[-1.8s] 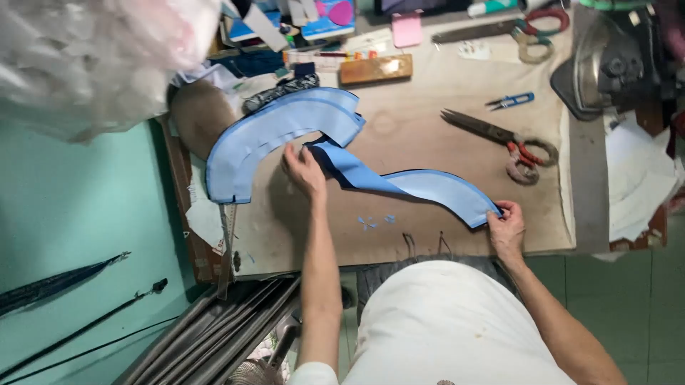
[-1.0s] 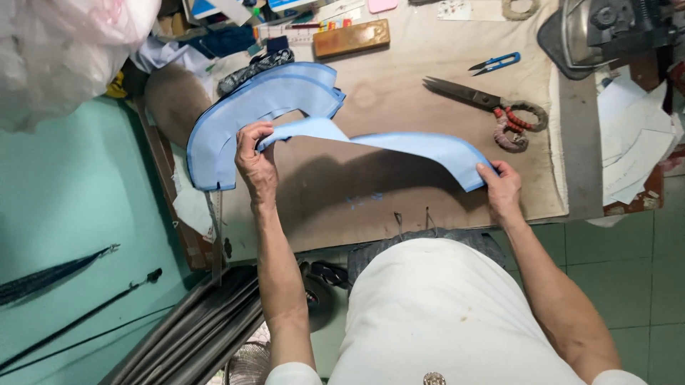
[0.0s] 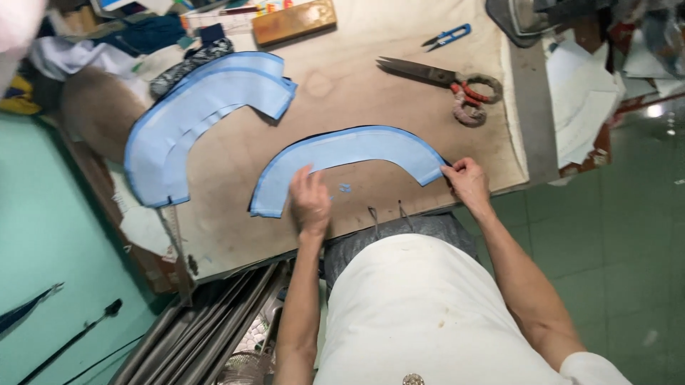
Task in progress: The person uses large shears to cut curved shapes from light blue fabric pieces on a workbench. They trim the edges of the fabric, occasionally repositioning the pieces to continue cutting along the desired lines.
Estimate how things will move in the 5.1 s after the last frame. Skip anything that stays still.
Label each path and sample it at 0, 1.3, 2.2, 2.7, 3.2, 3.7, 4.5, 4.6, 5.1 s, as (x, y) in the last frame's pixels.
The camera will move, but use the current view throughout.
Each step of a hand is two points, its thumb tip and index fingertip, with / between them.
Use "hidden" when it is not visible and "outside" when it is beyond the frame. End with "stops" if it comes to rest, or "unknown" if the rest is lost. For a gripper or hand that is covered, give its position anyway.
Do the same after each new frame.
curved light blue fabric piece: (348, 145) (354, 144) (336, 147) (334, 147) (345, 144) stops
large shears with red wrapped handles: (447, 80) (490, 149) (478, 207) (479, 208) (475, 209) (476, 209) (475, 204) (476, 204) (474, 199)
left hand: (317, 184)/(323, 173) (442, 168)/(440, 154) (440, 168)/(433, 156) (441, 169)/(435, 155) (442, 167)/(437, 153) (442, 167)/(437, 154) (442, 168)/(436, 151) (442, 168)/(434, 150) (442, 168)/(430, 147)
right hand: (443, 171)/(452, 172) (506, 182)/(509, 179) (493, 230)/(490, 235) (492, 232)/(491, 236) (481, 232)/(483, 243) (485, 236)/(485, 246) (483, 227)/(481, 238) (481, 227)/(482, 236) (481, 221)/(481, 231)

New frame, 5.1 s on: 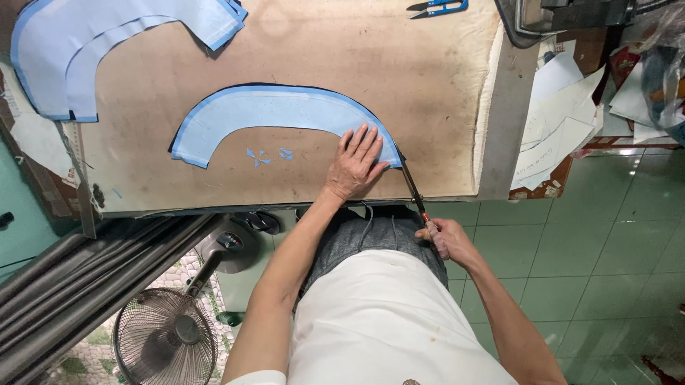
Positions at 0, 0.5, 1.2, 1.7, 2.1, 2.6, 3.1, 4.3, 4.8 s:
curved light blue fabric piece: (287, 108) (286, 108) (281, 106) (279, 107) (278, 106) (275, 108) stops
large shears with red wrapped handles: (418, 201) (420, 195) (421, 186) (421, 180) (421, 178) (421, 169) (420, 162) (414, 149) (414, 146)
left hand: (391, 163)/(384, 137) (391, 162)/(379, 134) (389, 161)/(377, 133) (376, 146)/(364, 124) (377, 144)/(364, 122) (376, 144)/(363, 122) (374, 145)/(367, 123) (359, 127)/(348, 107) (357, 125)/(341, 105)
right hand: (419, 225)/(416, 234) (420, 215)/(418, 226) (425, 214)/(429, 224) (421, 198)/(421, 207) (429, 197)/(426, 208) (429, 185)/(426, 198) (431, 178)/(430, 191) (426, 162)/(428, 176) (427, 157)/(430, 171)

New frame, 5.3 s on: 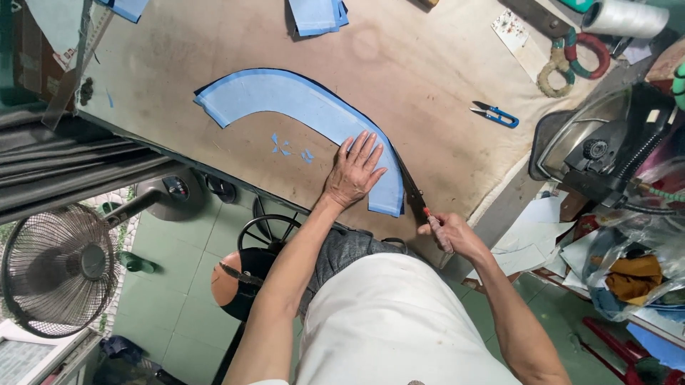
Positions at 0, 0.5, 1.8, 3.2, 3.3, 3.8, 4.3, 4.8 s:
large shears with red wrapped handles: (416, 199) (419, 191) (419, 175) (413, 159) (414, 158) (403, 153) (397, 147) (397, 145)
left hand: (388, 167)/(383, 144) (387, 166)/(379, 141) (384, 167)/(373, 141) (353, 134)/(344, 116) (352, 133)/(343, 116) (351, 132)/(336, 114) stops
right hand: (421, 215)/(419, 228) (422, 207)/(421, 220) (432, 192)/(434, 206) (423, 179)/(427, 192) (424, 179)/(429, 193) (414, 175)/(420, 186) (403, 177)/(414, 180) (407, 182)/(417, 182)

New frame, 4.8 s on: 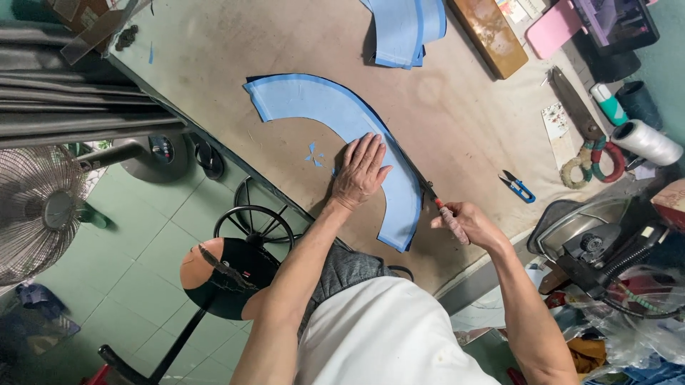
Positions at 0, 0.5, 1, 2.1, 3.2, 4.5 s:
large shears with red wrapped handles: (429, 189) (425, 185) (422, 179) (413, 165) (407, 152) (404, 132)
left hand: (392, 165)/(385, 144) (392, 165)/(384, 143) (389, 164)/(383, 145) (365, 130)/(357, 109) (364, 129)/(353, 107) (363, 127)/(347, 103)
right hand: (430, 227)/(438, 229) (424, 218)/(435, 222) (427, 205)/(433, 213) (413, 199)/(419, 201) (411, 185)/(420, 186) (412, 162)/(424, 164)

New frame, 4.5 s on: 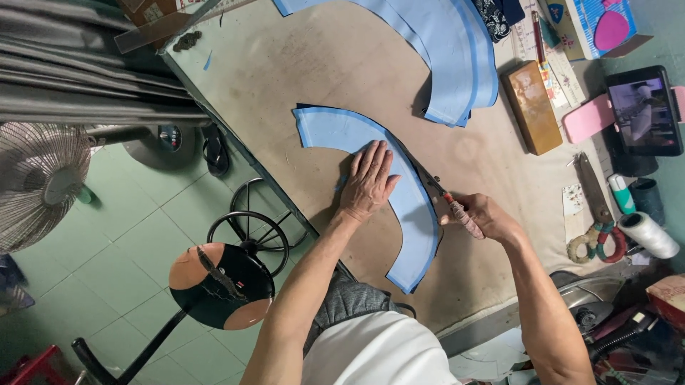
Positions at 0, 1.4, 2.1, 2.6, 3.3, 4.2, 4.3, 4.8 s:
curved light blue fabric piece: (402, 176) (401, 172) (401, 171) (401, 171) (402, 190) (377, 242) (376, 241) (377, 236)
large shears with red wrapped handles: (438, 186) (438, 167) (434, 161) (428, 157) (429, 191) (415, 251) (415, 248) (412, 243)
left hand: (402, 175)/(392, 150) (401, 174)/(390, 150) (401, 174)/(390, 150) (401, 174)/(390, 150) (409, 247)/(401, 245) (382, 195)/(389, 190) (384, 197)/(389, 191) (384, 194)/(386, 181)
right hand: (441, 216)/(452, 220) (450, 192)/(451, 197) (448, 185)/(451, 193) (445, 183)/(439, 183) (436, 207)/(440, 222) (419, 277)/(420, 287) (419, 273)/(421, 283) (406, 271)/(410, 281)

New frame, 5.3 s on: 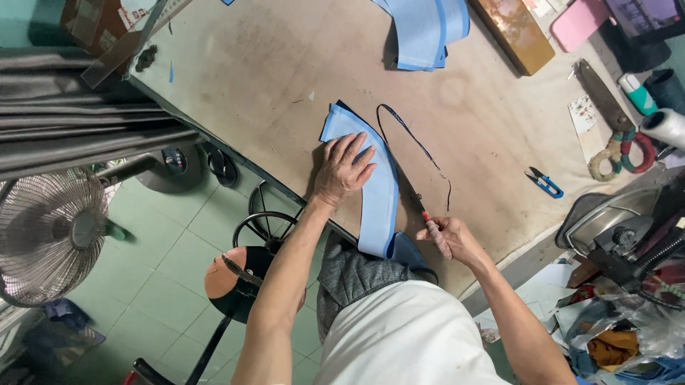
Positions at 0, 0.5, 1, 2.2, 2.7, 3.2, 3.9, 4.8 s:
large shears with red wrapped handles: (417, 202) (417, 195) (417, 189) (416, 178) (415, 173) (415, 169) (408, 157) (404, 148)
left hand: (376, 161)/(375, 147) (375, 162)/(371, 143) (374, 162)/(369, 141) (374, 162)/(364, 138) (354, 139)/(342, 118) (354, 137)/(338, 117) (350, 134)/(336, 116) (347, 132)/(332, 112)
right hand: (414, 233)/(423, 240) (416, 229)/(425, 235) (417, 223)/(429, 227) (427, 212)/(434, 219) (425, 206)/(433, 210) (425, 201)/(428, 201) (421, 186)/(428, 189) (420, 172)/(432, 178)

